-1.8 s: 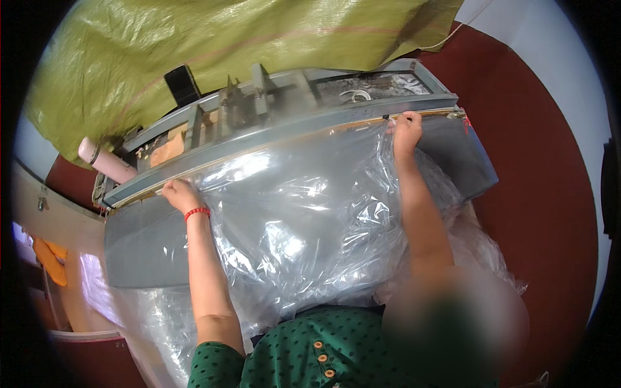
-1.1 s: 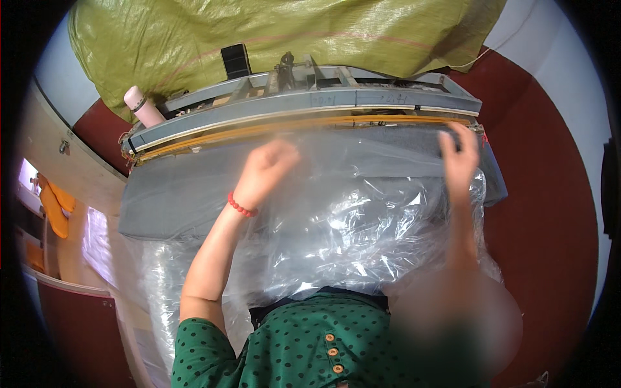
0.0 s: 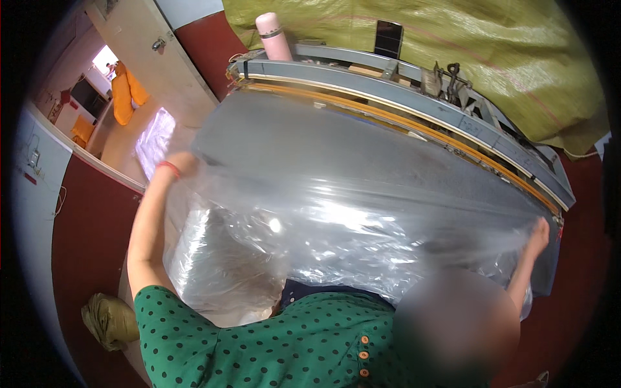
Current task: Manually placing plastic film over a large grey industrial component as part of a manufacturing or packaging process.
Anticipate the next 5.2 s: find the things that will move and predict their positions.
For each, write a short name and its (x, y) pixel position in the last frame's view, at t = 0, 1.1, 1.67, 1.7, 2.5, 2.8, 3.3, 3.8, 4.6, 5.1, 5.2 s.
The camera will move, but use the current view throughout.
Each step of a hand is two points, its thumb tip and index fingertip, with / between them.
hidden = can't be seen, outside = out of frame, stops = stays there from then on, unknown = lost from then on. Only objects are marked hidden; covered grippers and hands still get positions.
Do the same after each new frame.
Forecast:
clear plastic film: (344, 228) (436, 257) (437, 253) (435, 255) (370, 214) (366, 220) (367, 229) (407, 223) (425, 217) (389, 209) (385, 202)
left hand: (193, 169)/(195, 166) (467, 186)/(469, 187) (526, 280)/(528, 278) (524, 281)/(526, 279) (246, 119)/(257, 104) (291, 166)/(290, 143) (321, 141)/(318, 137) (310, 106)/(310, 105) (287, 88)/(288, 93) (267, 100)/(266, 97) (245, 101)/(244, 99)
right hand: (542, 220)/(541, 217) (556, 260)/(553, 260) (555, 254)/(551, 254) (554, 253)/(550, 253) (557, 258)/(554, 259) (556, 259)/(553, 259) (565, 270)/(562, 268) (576, 270)/(572, 267) (556, 217)/(557, 219) (463, 131)/(468, 124) (427, 141)/(429, 138)

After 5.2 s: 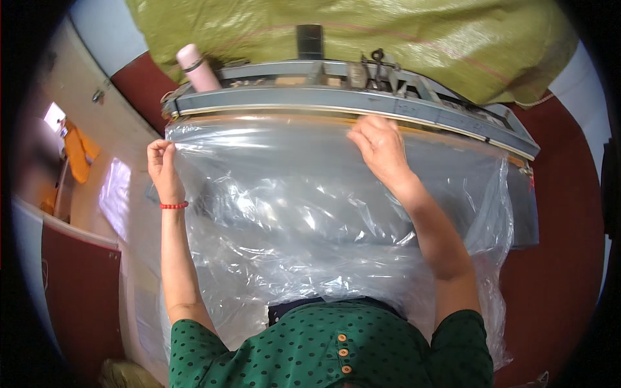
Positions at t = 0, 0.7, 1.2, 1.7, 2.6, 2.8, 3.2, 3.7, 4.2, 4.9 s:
clear plastic film: (330, 209) (339, 233) (341, 227) (348, 224) (369, 237) (374, 231) (368, 214) (368, 211) (357, 229) (347, 258)
left hand: (172, 145)/(170, 143) (231, 208)/(222, 182) (260, 177)/(261, 170) (271, 153)/(269, 140) (303, 145)/(298, 141) (294, 135)/(291, 136) (227, 116)/(228, 121) (207, 127)/(213, 124) (237, 151)/(235, 151) (343, 196)/(339, 173)
right hand: (357, 135)/(359, 131) (514, 207)/(514, 208) (514, 210)/(515, 211) (514, 210)/(515, 211) (530, 252)/(527, 251) (538, 231)/(536, 231) (498, 153)/(496, 155) (504, 154)/(503, 154) (505, 230)/(508, 242) (342, 161)/(339, 143)

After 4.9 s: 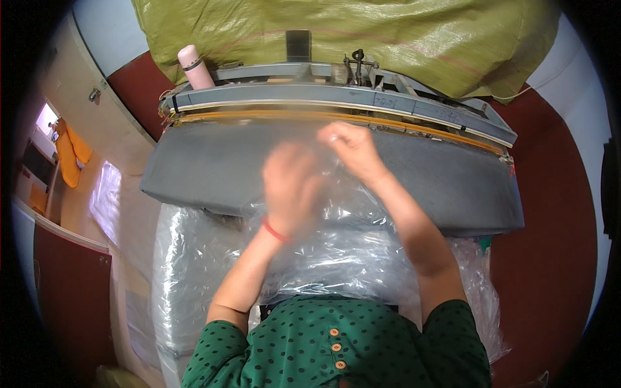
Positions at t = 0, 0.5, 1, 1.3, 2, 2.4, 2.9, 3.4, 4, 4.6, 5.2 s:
clear plastic film: (330, 233) (306, 241) (287, 209) (278, 207) (224, 236) (179, 252) (174, 297) (170, 286) (204, 224) (287, 212) (398, 219)
left hand: (322, 175)/(318, 153) (177, 236)/(182, 234) (185, 163)/(170, 151) (180, 153)/(170, 144) (153, 255)/(153, 255) (110, 242)/(112, 241) (75, 252)/(76, 251) (64, 270)/(61, 266) (124, 342)/(121, 337) (240, 206)/(225, 151) (429, 149)/(429, 122)
right hand: (321, 145)/(317, 130) (510, 141)/(504, 140) (512, 184)/(515, 189) (511, 185)/(517, 193) (490, 136)/(490, 136) (252, 179)/(250, 171) (224, 235)/(222, 232) (217, 269)/(195, 250) (335, 144)/(327, 143) (395, 165)/(382, 151) (443, 191)/(451, 172)

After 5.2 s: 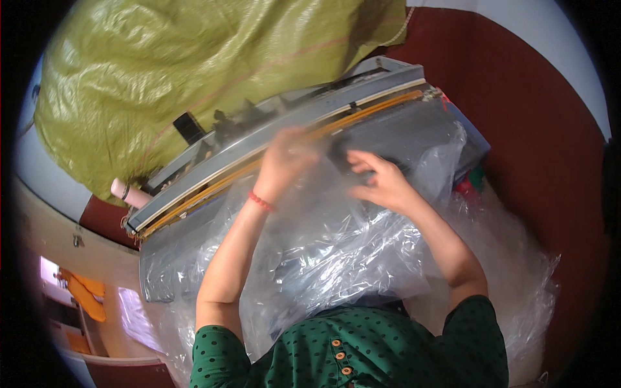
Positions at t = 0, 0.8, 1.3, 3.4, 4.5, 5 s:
clear plastic film: (320, 238) (340, 232) (367, 224) (292, 258) (305, 234) (300, 229)
left hand: (316, 157)/(303, 132) (325, 170)/(324, 171) (303, 212)/(304, 210) (210, 262)/(200, 244) (159, 231)/(162, 234) (162, 223)/(164, 228)
right hand: (350, 189)/(354, 162) (354, 152)/(353, 139) (441, 136)/(446, 137) (467, 117)/(472, 120) (439, 92)/(441, 93) (414, 95)/(417, 98)

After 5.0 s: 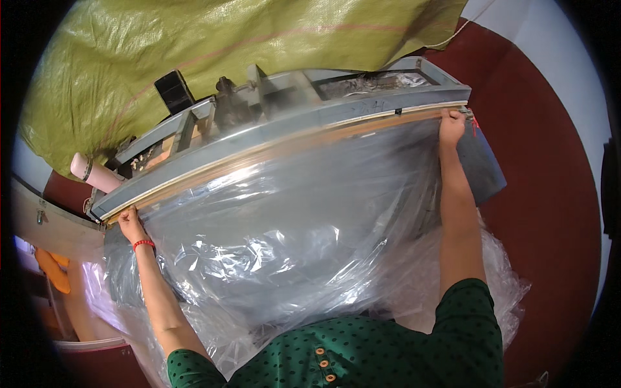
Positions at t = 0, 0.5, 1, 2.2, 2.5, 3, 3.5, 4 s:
clear plastic film: (296, 233) (288, 245) (263, 259) (293, 240) (294, 238) (302, 237) (323, 245) (272, 232)
left hand: (129, 207)/(131, 214) (127, 219)/(128, 218) (156, 281)/(142, 269) (126, 214)/(130, 217) (128, 209)/(130, 212) (131, 209)/(131, 211) (279, 334)/(278, 323) (121, 302)/(122, 296)
right hand: (446, 109)/(448, 112) (429, 99)/(437, 95) (385, 145)/(387, 145) (438, 113)/(440, 114) (433, 110)/(439, 114) (467, 125)/(476, 119) (503, 177)/(505, 178) (370, 144)/(362, 116)

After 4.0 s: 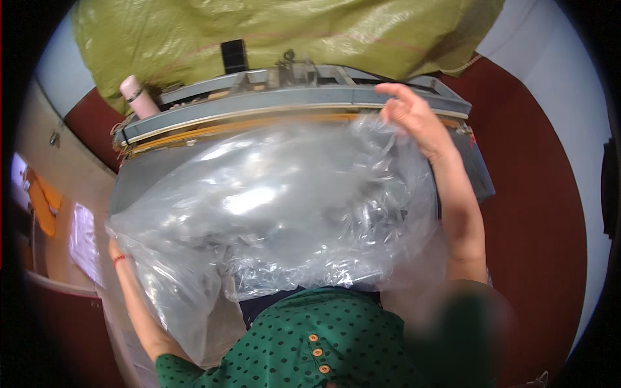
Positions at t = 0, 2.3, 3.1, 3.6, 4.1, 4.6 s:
clear plastic film: (286, 209) (253, 240) (313, 228) (325, 226) (349, 216) (356, 216)
left hand: (125, 225)/(127, 221) (61, 204)/(58, 204) (147, 150)/(145, 148) (268, 363)/outside (251, 365)/(388, 377) (426, 268)/(432, 259)
right hand: (398, 107)/(395, 97) (504, 173)/(504, 171) (499, 170)/(499, 169) (485, 165)/(485, 169) (485, 160)/(484, 166) (481, 162)/(480, 167)

